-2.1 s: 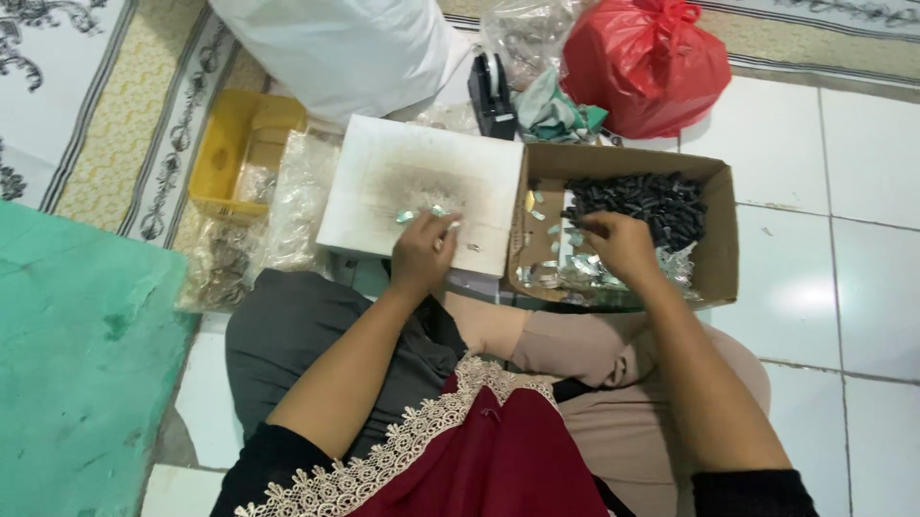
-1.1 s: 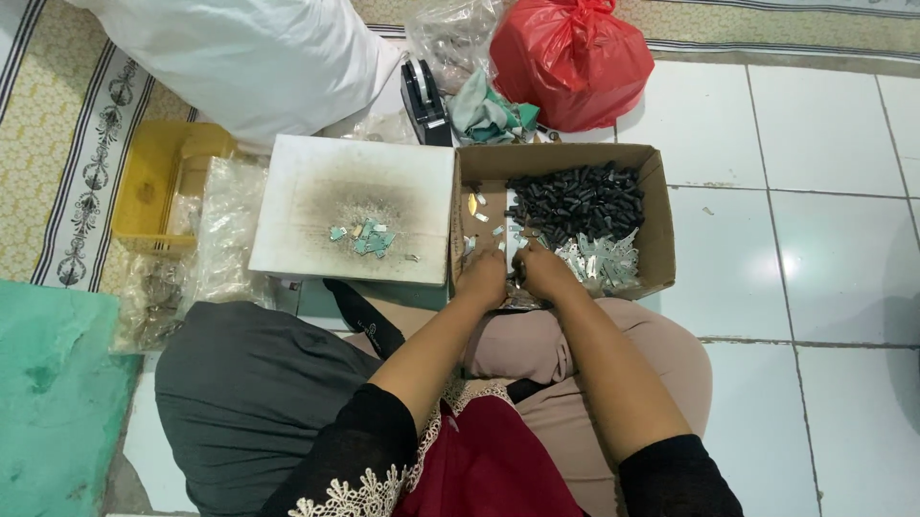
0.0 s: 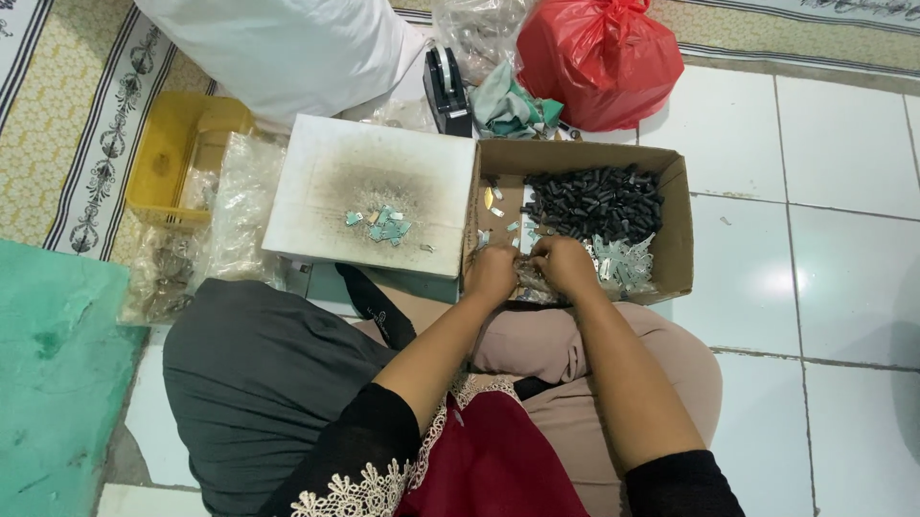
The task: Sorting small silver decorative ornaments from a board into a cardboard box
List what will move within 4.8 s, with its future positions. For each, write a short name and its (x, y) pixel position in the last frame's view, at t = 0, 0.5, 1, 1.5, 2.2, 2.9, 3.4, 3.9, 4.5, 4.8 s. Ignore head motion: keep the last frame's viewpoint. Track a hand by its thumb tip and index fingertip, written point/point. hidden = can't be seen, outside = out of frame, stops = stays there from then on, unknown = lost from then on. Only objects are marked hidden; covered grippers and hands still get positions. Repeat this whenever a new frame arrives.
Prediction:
handful of small silver ornaments: (525, 263) (525, 253) (529, 250) (505, 229) (384, 220) hidden hidden hidden hidden hidden
left hand: (510, 263)/(515, 262) (517, 253)/(520, 250) (519, 250)/(521, 244) (496, 227)/(498, 219) (367, 213)/(369, 201) (518, 266)/(527, 259) (523, 286)/(520, 255) (509, 270)/(511, 272) (516, 281)/(514, 266) (513, 273)/(514, 260)
right hand: (538, 259)/(534, 253) (537, 250)/(537, 238) (533, 250)/(538, 238) (509, 225)/(518, 214) (404, 218)/(398, 200) (557, 269)/(548, 259) (532, 281)/(526, 244) (526, 283)/(527, 268) (606, 253)/(603, 245) (538, 262)/(531, 241)

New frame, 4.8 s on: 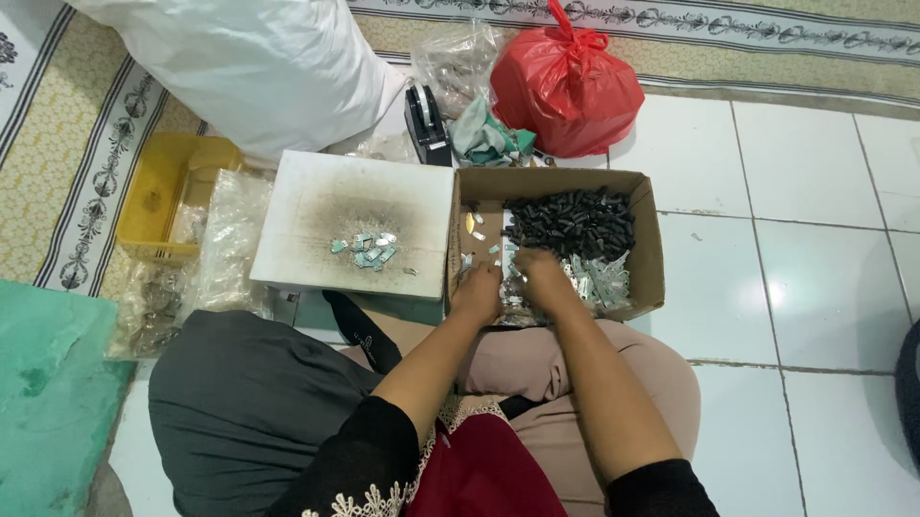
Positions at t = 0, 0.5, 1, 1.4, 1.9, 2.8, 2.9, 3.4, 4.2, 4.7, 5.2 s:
handful of small silver ornaments: hidden hidden (508, 289) (507, 274) (497, 255) (365, 236) (369, 242) hidden hidden hidden hidden
left hand: (493, 294)/(494, 281) (489, 296)/(492, 295) (498, 290)/(498, 290) (502, 266)/(501, 264) (491, 250)/(485, 242) (349, 233)/(342, 216) (339, 231)/(336, 216) (462, 276)/(468, 267) (501, 299)/(487, 278) (495, 300)/(487, 286) (496, 300)/(495, 298)
right hand: (518, 283)/(510, 263) (516, 301)/(512, 292) (517, 291)/(516, 289) (512, 274)/(512, 267) (497, 260)/(500, 254) (381, 240)/(374, 226) (390, 236)/(383, 222) (531, 270)/(530, 261) (520, 295)/(519, 286) (511, 303)/(511, 294) (507, 302)/(506, 294)

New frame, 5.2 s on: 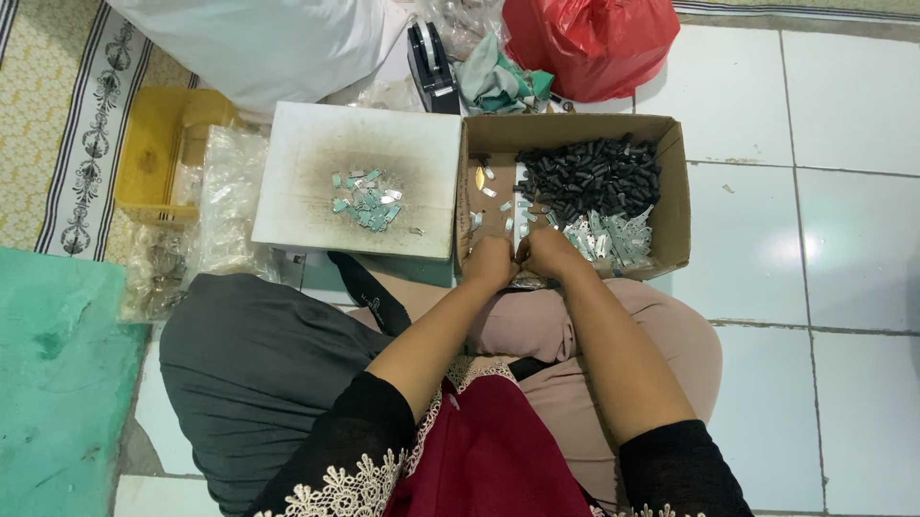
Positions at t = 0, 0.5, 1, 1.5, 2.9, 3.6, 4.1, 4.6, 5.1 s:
handful of small silver ornaments: hidden (516, 259) (516, 260) (520, 228) (363, 191) hidden hidden hidden hidden
left hand: (510, 266)/(509, 264) (513, 266)/(504, 257) (506, 258)/(504, 260) (518, 236)/(521, 225) (352, 210)/(345, 184) (508, 249)/(504, 245) (505, 244)/(496, 240) (505, 251)/(497, 250) (504, 256)/(506, 257)
right hand: (522, 268)/(521, 259) (526, 262)/(520, 258) (523, 261)/(521, 255) (525, 225)/(528, 215) (473, 197)/(466, 184) (523, 260)/(532, 249) (521, 261)/(517, 239) (518, 265)/(515, 243) (524, 262)/(519, 256)

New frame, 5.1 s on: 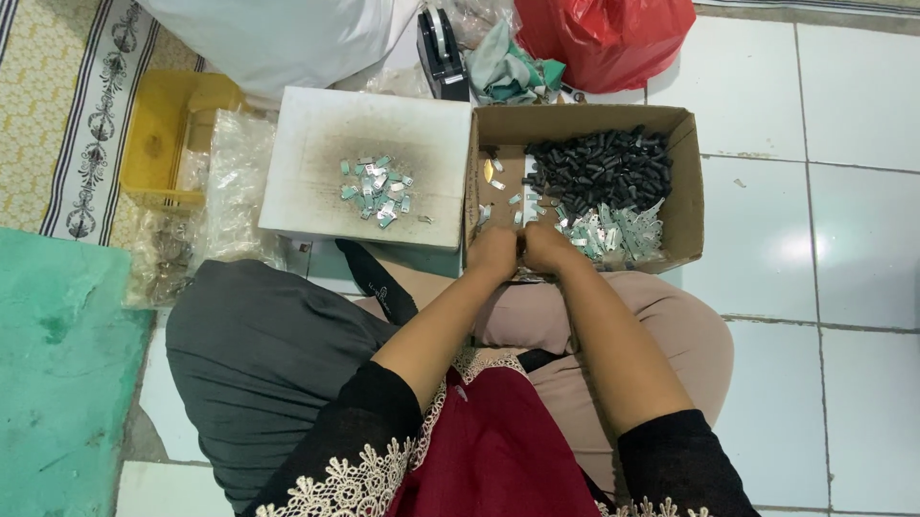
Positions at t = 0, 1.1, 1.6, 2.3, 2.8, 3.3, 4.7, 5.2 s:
handful of small silver ornaments: hidden (520, 224) (528, 207) (408, 168) hidden hidden hidden hidden
left hand: (506, 249)/(507, 251) (513, 222)/(516, 208) (517, 208)/(518, 196) (405, 176)/(393, 153) (378, 174)/(381, 158) (528, 241)/(531, 234) (514, 252)/(502, 253) (513, 254)/(508, 253)
right hand: (525, 256)/(520, 249) (528, 216)/(533, 200) (540, 197)/(540, 186) (413, 159)/(420, 139) (471, 164)/(475, 145) (536, 241)/(528, 229) (536, 252)/(542, 241) (537, 250)/(538, 247)

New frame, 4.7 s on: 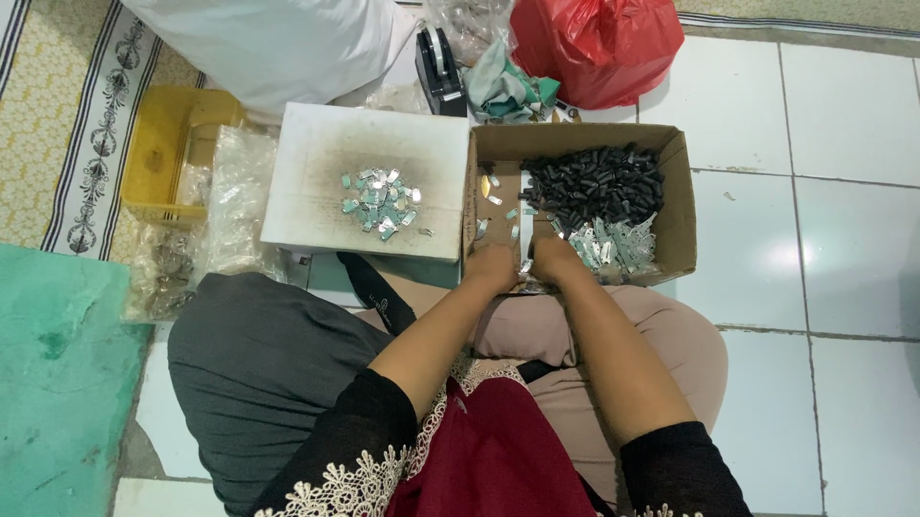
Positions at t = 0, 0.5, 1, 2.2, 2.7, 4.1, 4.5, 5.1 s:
handful of small silver ornaments: hidden (522, 266) (523, 247) (525, 229) (534, 209) (379, 196) hidden hidden
left hand: (512, 268)/(501, 269) (512, 271)/(506, 269) (510, 243)/(511, 247) (530, 232)/(522, 220) (538, 209)/(534, 197) (345, 193)/(344, 175) (476, 233)/(483, 218) (539, 272)/(530, 271)
right hand: (533, 267)/(539, 256) (535, 266)/(535, 263) (532, 251)/(531, 243) (530, 228)/(530, 218) (537, 209)/(542, 200) (442, 199)/(434, 178) (557, 239)/(554, 227) (530, 238)/(522, 219)

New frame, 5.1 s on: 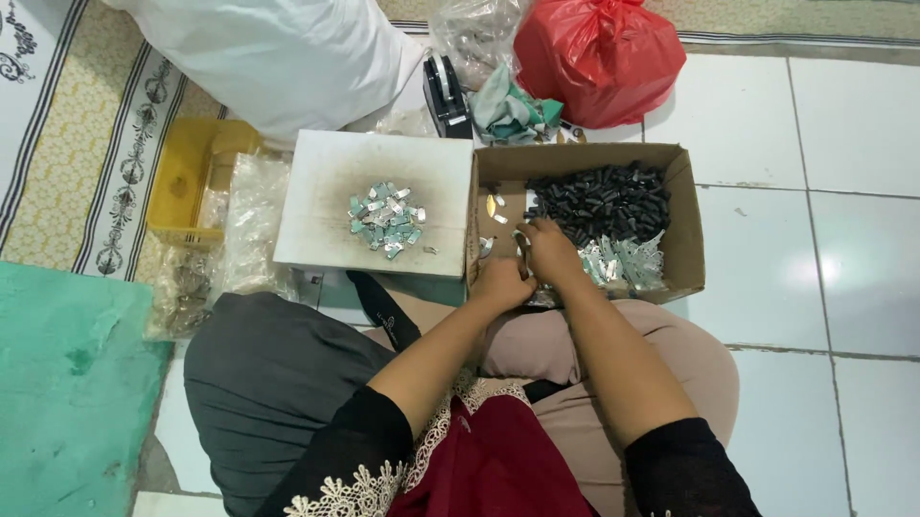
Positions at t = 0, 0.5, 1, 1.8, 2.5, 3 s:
left hand: (535, 279)/(526, 279) (516, 273)/(496, 241) (516, 277)/(507, 248) (501, 261)/(498, 237) (504, 274)/(505, 243) (507, 277)/(504, 261)
right hand: (527, 246)/(519, 228) (499, 243)/(498, 200) (511, 255)/(499, 236) (535, 254)/(518, 243) (523, 265)/(512, 262) (531, 270)/(526, 260)

